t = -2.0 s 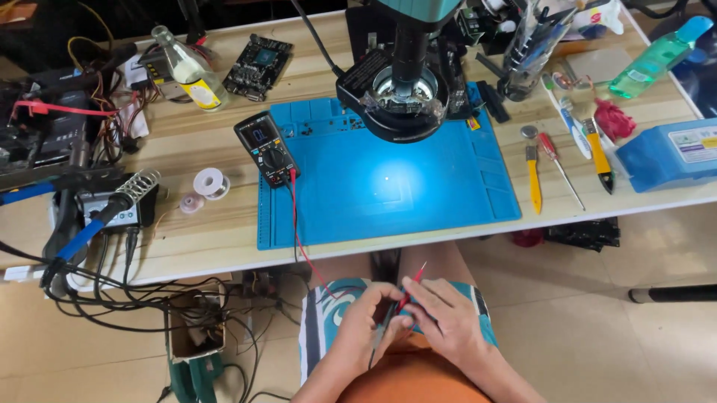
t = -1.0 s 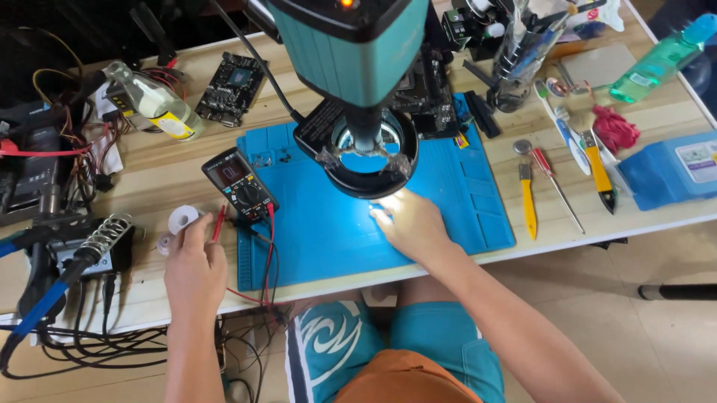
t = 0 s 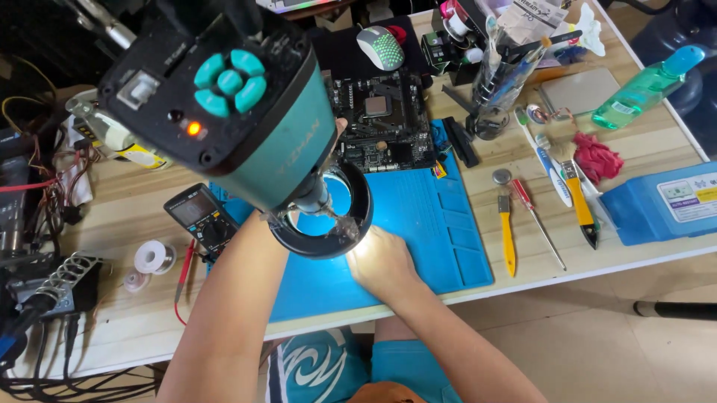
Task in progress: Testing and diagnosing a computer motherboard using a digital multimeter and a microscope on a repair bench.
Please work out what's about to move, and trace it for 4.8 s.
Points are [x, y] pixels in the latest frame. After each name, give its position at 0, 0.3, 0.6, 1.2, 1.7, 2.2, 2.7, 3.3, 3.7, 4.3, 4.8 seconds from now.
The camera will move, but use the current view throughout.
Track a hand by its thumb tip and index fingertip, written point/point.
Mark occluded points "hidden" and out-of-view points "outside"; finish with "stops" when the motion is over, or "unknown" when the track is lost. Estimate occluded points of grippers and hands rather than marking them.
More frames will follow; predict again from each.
black digital multimeter: [204, 222] [204, 222] [204, 222] [204, 222] [204, 222] [204, 222] [204, 222] [197, 198] [159, 181] [158, 191] [155, 198]
black motherboard with silver CPU: [379, 121] [377, 119] [378, 119] [359, 178] [339, 233] [335, 241] stops
left hand: [345, 126]/[330, 115] [351, 108]/[333, 112] [354, 115]/[337, 111] [323, 205]/[314, 185] [301, 244]/[296, 223] [342, 193]/[339, 174] [257, 197]/[249, 176] [228, 198]/[190, 198] [188, 174]/[154, 180] [176, 185]/[139, 180] [275, 253]/[262, 235]
right hand: [351, 245]/[360, 253] [357, 247]/[359, 251] [363, 245]/[361, 252] [384, 281]/[383, 287] [437, 233]/[434, 247] [428, 235]/[422, 242] [423, 240]/[417, 243] stops

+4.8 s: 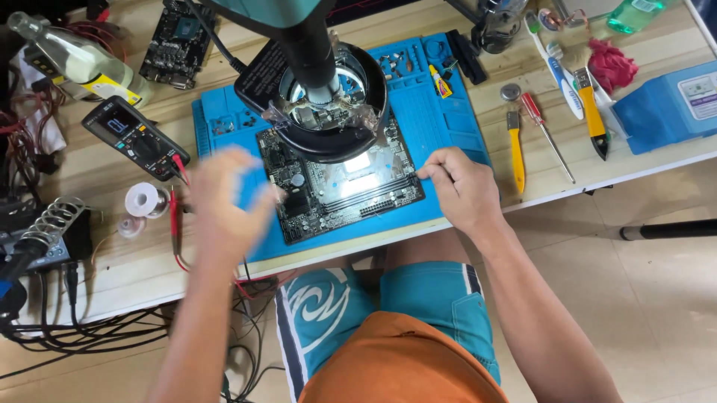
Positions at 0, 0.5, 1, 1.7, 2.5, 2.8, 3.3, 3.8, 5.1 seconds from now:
black motherboard with silver CPU: [339, 176] [317, 170] [298, 165] [286, 199] [286, 199] [286, 199] [286, 199] [286, 199] [284, 180]
left hand: [277, 185]/[260, 165] [318, 226]/[293, 197] [306, 221]/[279, 191] [321, 138]/[274, 60] [331, 152]/[314, 89] [332, 150]/[315, 70] [334, 139]/[305, 74] [314, 204]/[295, 182] [326, 214]/[313, 210]
right hand: [431, 163]/[425, 167] [405, 177]/[398, 181] [387, 164]/[381, 176] [391, 166]/[385, 178] [387, 169]/[388, 179] [396, 169]/[385, 179] [394, 169]/[383, 178] [381, 169]/[377, 169] [389, 171]/[385, 174]

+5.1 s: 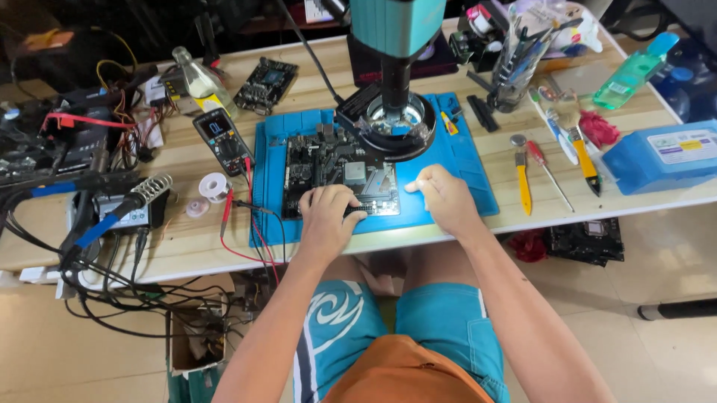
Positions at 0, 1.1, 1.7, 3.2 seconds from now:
left hand: [365, 211]/[355, 208] [365, 211]/[356, 204] [367, 210]/[355, 202] [416, 106]/[405, 81]

